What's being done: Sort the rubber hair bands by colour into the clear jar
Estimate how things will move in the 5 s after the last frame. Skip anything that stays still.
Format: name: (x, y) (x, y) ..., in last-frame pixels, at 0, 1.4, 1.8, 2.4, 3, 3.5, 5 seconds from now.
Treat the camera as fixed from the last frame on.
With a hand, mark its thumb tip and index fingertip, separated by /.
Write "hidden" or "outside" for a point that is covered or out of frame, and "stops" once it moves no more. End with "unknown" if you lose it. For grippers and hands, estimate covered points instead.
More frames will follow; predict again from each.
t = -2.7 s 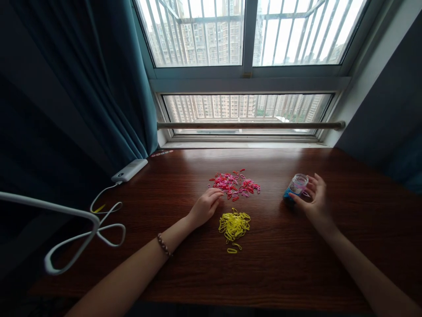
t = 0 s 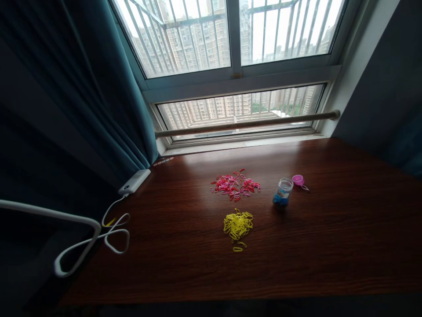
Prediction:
bunch of yellow hair bands: hidden hidden hidden hidden (236, 217) (243, 207) (242, 210)

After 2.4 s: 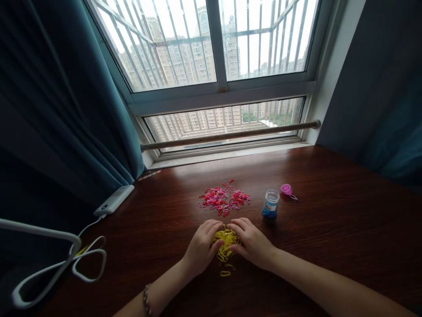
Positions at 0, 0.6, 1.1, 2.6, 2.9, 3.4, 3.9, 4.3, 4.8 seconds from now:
bunch of yellow hair bands: hidden (225, 236) (231, 223) (230, 227) (230, 229) (232, 227) (231, 230) (232, 225) (273, 194)
left hand: (223, 242)/(225, 227) (225, 243)/(227, 231) (234, 232)/(237, 222) (233, 233)/(234, 223) (234, 236)/(235, 230) (232, 231)/(233, 227) (232, 233)/(231, 230) (232, 232)/(231, 224) (229, 226)/(228, 224)
right hand: (231, 249)/(227, 227) (237, 237)/(234, 241) (234, 227)/(233, 227) (237, 231)/(226, 229) (234, 232)/(230, 232) (234, 231)/(229, 228) (234, 235)/(228, 233) (235, 229)/(234, 232) (274, 190)/(275, 195)

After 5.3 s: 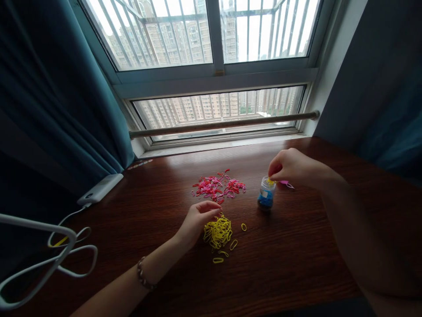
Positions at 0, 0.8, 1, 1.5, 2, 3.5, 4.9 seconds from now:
bunch of yellow hair bands: (270, 181) (268, 196) stops
bunch of yellow hair bands: hidden hidden hidden (219, 225) (220, 224) (222, 217) (222, 218)
left hand: (221, 211)/(221, 209) (220, 210)/(220, 209) (217, 216)/(216, 213) (216, 239)/(218, 223) (220, 225)/(221, 225) (220, 210)/(229, 215) (223, 215)/(230, 214)
right hand: (274, 180)/(272, 182) (268, 177)/(263, 181) (248, 209)/(246, 216) (221, 240)/(223, 228) (223, 231)/(222, 227) (229, 216)/(226, 218) (228, 224)/(223, 226)

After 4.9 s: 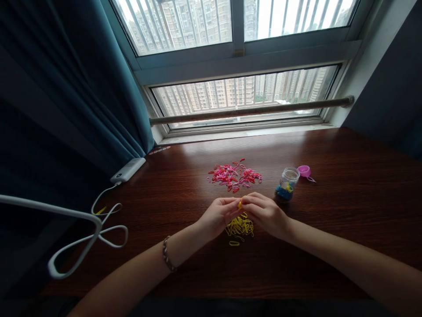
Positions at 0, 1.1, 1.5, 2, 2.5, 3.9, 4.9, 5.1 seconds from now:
bunch of yellow hair bands: (240, 204) (242, 191) (287, 164) (296, 170) (293, 171) (290, 183) hidden hidden
left hand: (241, 202)/(247, 201) (241, 192)/(240, 190) (283, 168)/(286, 166) (291, 168)/(299, 173) (294, 171)/(303, 167) (247, 196)/(248, 198) (234, 196)/(237, 196) (234, 199)/(235, 198)
right hand: (246, 211)/(241, 212) (248, 205)/(246, 193) (264, 218)/(258, 218) (264, 225)/(258, 224) (263, 228)/(258, 228) (310, 156)/(305, 156) (262, 171)/(261, 171) (263, 171)/(262, 169)

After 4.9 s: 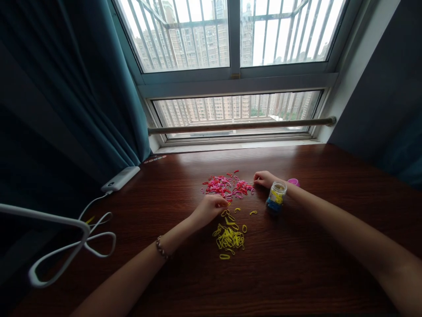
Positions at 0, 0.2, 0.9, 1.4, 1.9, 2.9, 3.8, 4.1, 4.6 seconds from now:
bunch of yellow hair bands: hidden hidden hidden hidden hidden hidden (228, 230) (231, 219) (235, 210)
left hand: (227, 208)/(229, 208) (226, 211)/(228, 210) (225, 215)/(228, 210) (227, 214)/(228, 209) (231, 214)/(236, 210) (224, 230)/(228, 226) (227, 228)/(232, 226) (227, 224)/(232, 214) (237, 210)/(241, 209)
right hand: (255, 183)/(254, 183) (255, 183)/(255, 181) (253, 185)/(252, 183) (257, 178)/(259, 178) (281, 204)/(279, 204) (259, 238)/(258, 240) (233, 230)/(230, 232) (236, 219)/(233, 220) (240, 213)/(233, 213)

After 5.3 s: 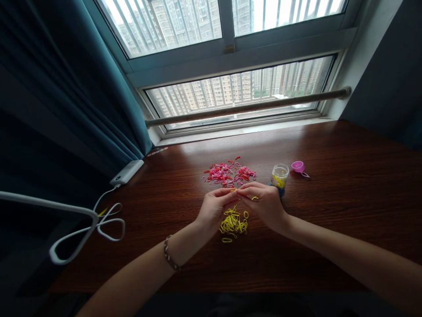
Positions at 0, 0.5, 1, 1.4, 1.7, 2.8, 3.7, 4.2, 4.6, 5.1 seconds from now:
bunch of yellow hair bands: (236, 191) (236, 193) (243, 181) (280, 162) (281, 169) (279, 174) hidden hidden hidden hidden
left hand: (238, 194)/(236, 191) (238, 196)/(238, 193) (241, 182)/(238, 179) (276, 163)/(276, 160) (280, 167)/(283, 168) (239, 189)/(239, 189) (223, 215)/(224, 212) (226, 213)/(226, 212) (221, 206)/(221, 206) (227, 202)/(226, 201)
right hand: (240, 195)/(236, 195) (244, 201)/(238, 203) (258, 196)/(251, 183) (272, 179)/(280, 162) (272, 179)/(276, 166) (276, 182)/(286, 163) (243, 196)/(238, 196) (238, 207)/(238, 208) (237, 215)/(233, 208) (228, 206)/(228, 206)

